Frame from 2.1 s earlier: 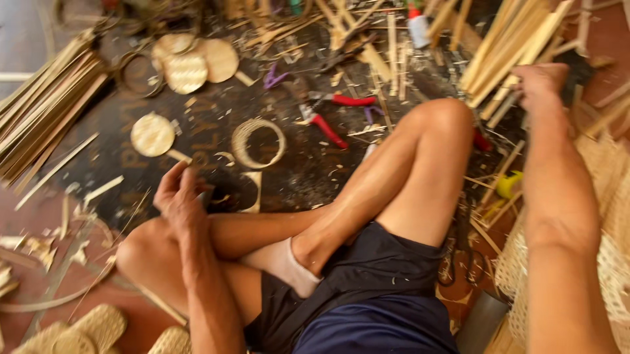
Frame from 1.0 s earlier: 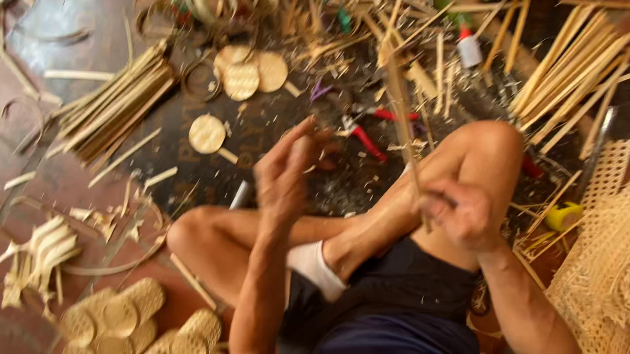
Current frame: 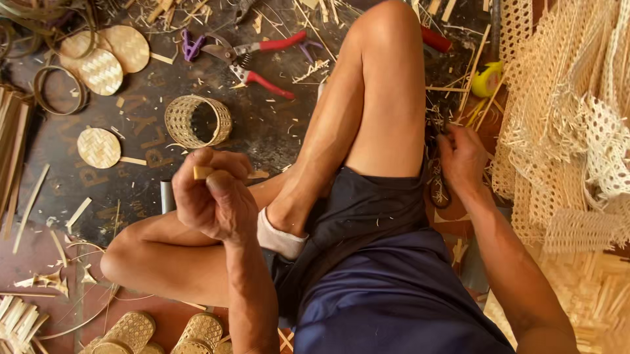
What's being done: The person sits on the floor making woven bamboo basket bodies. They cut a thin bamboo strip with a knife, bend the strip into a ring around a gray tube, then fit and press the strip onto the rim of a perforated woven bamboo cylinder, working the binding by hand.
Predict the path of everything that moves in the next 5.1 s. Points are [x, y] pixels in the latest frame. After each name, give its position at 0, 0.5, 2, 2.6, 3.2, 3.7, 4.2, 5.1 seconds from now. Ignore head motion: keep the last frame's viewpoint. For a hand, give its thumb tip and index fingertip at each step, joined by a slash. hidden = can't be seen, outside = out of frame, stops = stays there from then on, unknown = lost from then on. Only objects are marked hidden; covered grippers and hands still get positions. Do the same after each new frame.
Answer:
thin bamboo strip: [204, 173] [250, 152] [249, 138] [267, 133] [252, 94] [230, 118] [116, 242] [79, 147]
red-handled knife: [431, 37] hidden [280, 153] [285, 144] [223, 137] [240, 143] [229, 166] [289, 183]
left hand: [218, 172]/[206, 155] [258, 146]/[249, 133] [258, 132]/[244, 117] [257, 142]/[245, 133] [244, 146]/[231, 138] [246, 146]/[231, 137] [167, 182]/[132, 180] [0, 114]/[26, 129]
right hand: [444, 136]/[451, 125] [394, 9]/outside [261, 155]/[232, 118] [292, 156]/[260, 124] [247, 161]/[209, 112] [264, 164]/[234, 124] [233, 176]/[205, 139] [229, 181]/[215, 163]

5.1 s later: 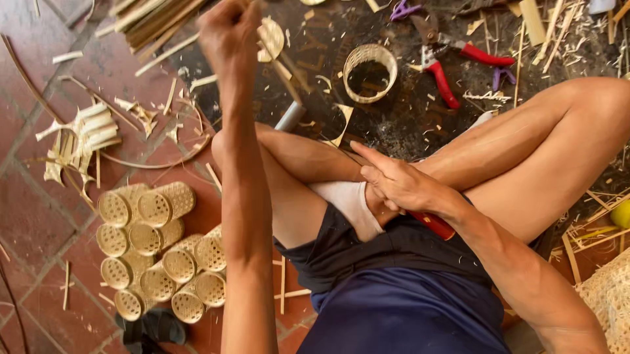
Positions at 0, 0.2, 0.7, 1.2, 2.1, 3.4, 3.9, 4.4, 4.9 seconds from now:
thin bamboo strip: [276, 59] [273, 70] [414, 129] [435, 145] [440, 154] [255, 40] [247, 27] [388, 103] [474, 91]
red-handled knife: [408, 205] [403, 171] [458, 162] [477, 178] [476, 195] [550, 188] [576, 191] [604, 195] [604, 195]
gray plastic tube: [289, 118] [289, 118] [289, 118] [289, 118] [289, 118] [289, 118] [289, 118] [289, 118] [285, 90]
split bamboo sliver: hidden hidden hidden hidden hidden [262, 50] [218, 56] stops
left hand: outside/[255, 20] [259, 16]/[262, 30] [406, 141]/[409, 117] [423, 150]/[434, 126] [422, 155]/[427, 139] outside outside/[203, 2] [383, 90]/[407, 83] [288, 102]/[279, 88]
right hand: [365, 168]/[357, 142] [396, 161]/[380, 138] [471, 160]/[440, 112] [502, 193]/[470, 142] [492, 193]/[460, 136] [571, 132]/[588, 73] [565, 154]/[568, 122] [421, 151]/[415, 144] [493, 99]/[478, 89]

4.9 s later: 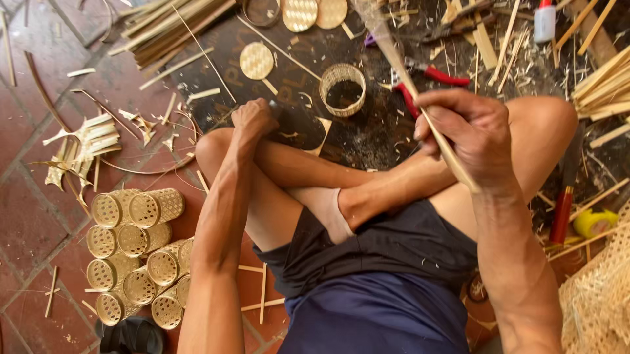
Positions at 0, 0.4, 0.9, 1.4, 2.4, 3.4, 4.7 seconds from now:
thin bamboo strip: [415, 100] [442, 111] [428, 173] [430, 225] [359, 187] hidden [375, 198]
gray plastic tube: [273, 108] [205, 51] [332, 183] [334, 187] [365, 199] [302, 220] [390, 201]
left hand: [276, 119]/[268, 107] [151, 10]/[212, 32] [324, 161]/[349, 161] [321, 176]/[355, 178] [361, 180]/[381, 192] [382, 210]/[380, 191] [369, 212]/[382, 220]
right hand: [431, 107]/[420, 99] [564, 155]/[537, 128] [505, 188]/[490, 177] [549, 251]/[537, 247] [359, 243]/[364, 209] [341, 196]/[355, 182] [366, 203]/[354, 165]

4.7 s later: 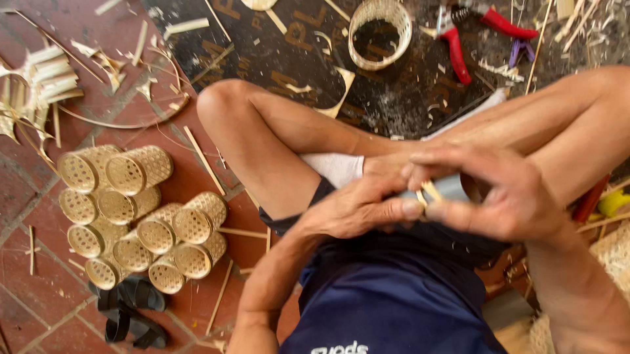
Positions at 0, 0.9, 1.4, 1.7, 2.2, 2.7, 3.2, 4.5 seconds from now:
thin bamboo strip: [428, 194] [359, 152] [361, 168] [376, 193] [382, 149] [375, 141] [384, 133] [377, 162]
gray plastic tube: [438, 192] [225, 173] [215, 190] stops
dark metal pliers: outside outside outside outside outside outside [540, 128] [406, 187]
left hand: [415, 206]/[420, 209] [210, 131]/[181, 121] [339, 154]/[354, 153] [352, 141]/[367, 157] [348, 158]/[363, 153] [333, 131]/[349, 127] [359, 151]/[371, 144] [370, 177]/[369, 172]
right hand: [427, 208]/[415, 159] [361, 108]/[346, 96] [355, 137]/[352, 129] [397, 126]/[388, 121] unknown

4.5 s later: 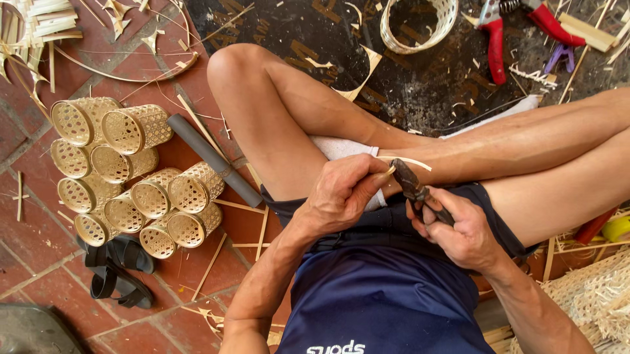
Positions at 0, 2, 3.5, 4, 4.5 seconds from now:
thin bamboo strip: [394, 163] [404, 162] [466, 121] [435, 106] [433, 63]
large dark iron scissors: [523, 275] [523, 275] [445, 211] outside hidden
left hand: [383, 177]/[384, 172] [349, 160]/[358, 154] [416, 212]/[421, 198] [378, 165]/[384, 156] [355, 120]/[364, 107]

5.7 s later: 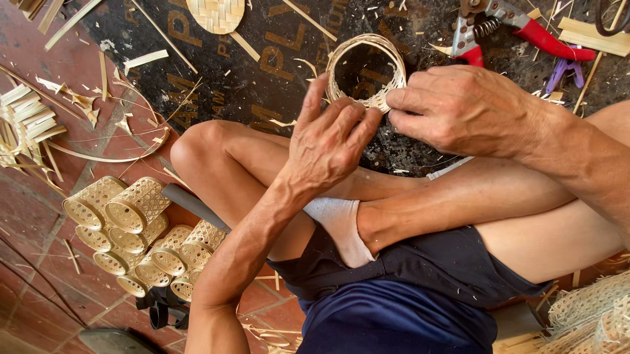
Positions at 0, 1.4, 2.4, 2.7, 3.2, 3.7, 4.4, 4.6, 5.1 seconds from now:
thin bamboo strip: [366, 39] [351, 46] [318, 86] [319, 82] [348, 47] [367, 71] [359, 60] [358, 60] [366, 75]
open woven bamboo cylinder: [366, 75] [351, 76] [350, 94] [347, 84] [345, 71] [351, 70] [346, 71] [348, 75] [353, 78]
left hand: [367, 124]/[374, 109] [363, 122]/[360, 119] [350, 125]/[358, 112] [352, 126]/[357, 118] [351, 132]/[355, 119] [350, 147]/[357, 123] [357, 143]/[361, 115] [356, 143]/[362, 114] [350, 150]/[358, 130]
right hand: [418, 122]/[404, 111] [415, 122]/[396, 111] [388, 125]/[380, 119] [373, 110]/[371, 105] [389, 107]/[377, 103] [413, 138]/[410, 125] [380, 109]/[379, 102] [393, 109]/[389, 104] [395, 118]/[391, 114]

